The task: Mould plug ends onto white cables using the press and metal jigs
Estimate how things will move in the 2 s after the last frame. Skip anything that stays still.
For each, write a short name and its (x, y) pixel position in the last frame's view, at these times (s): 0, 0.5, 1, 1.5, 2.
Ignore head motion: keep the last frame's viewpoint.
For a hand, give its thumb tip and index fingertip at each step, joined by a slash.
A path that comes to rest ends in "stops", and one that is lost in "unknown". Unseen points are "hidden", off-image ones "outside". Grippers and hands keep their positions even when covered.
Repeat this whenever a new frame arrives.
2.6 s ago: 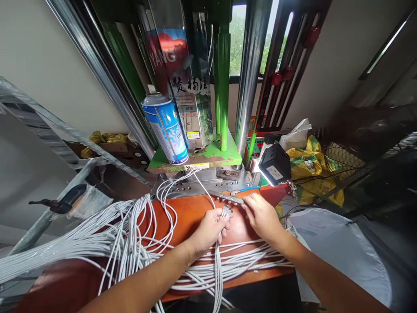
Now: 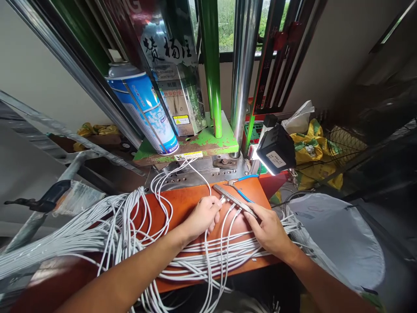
metal jig bar: (235, 201) (234, 200) (233, 200) (227, 201) (226, 206)
left hand: (223, 202)/(221, 209) (228, 200)/(226, 210) (219, 199)/(218, 204) (223, 209)/(220, 213) (226, 210)/(222, 213)
right hand: (246, 213)/(239, 206) (246, 214)/(238, 206) (246, 216)/(238, 205) (245, 216)/(236, 208) (242, 218)/(236, 216)

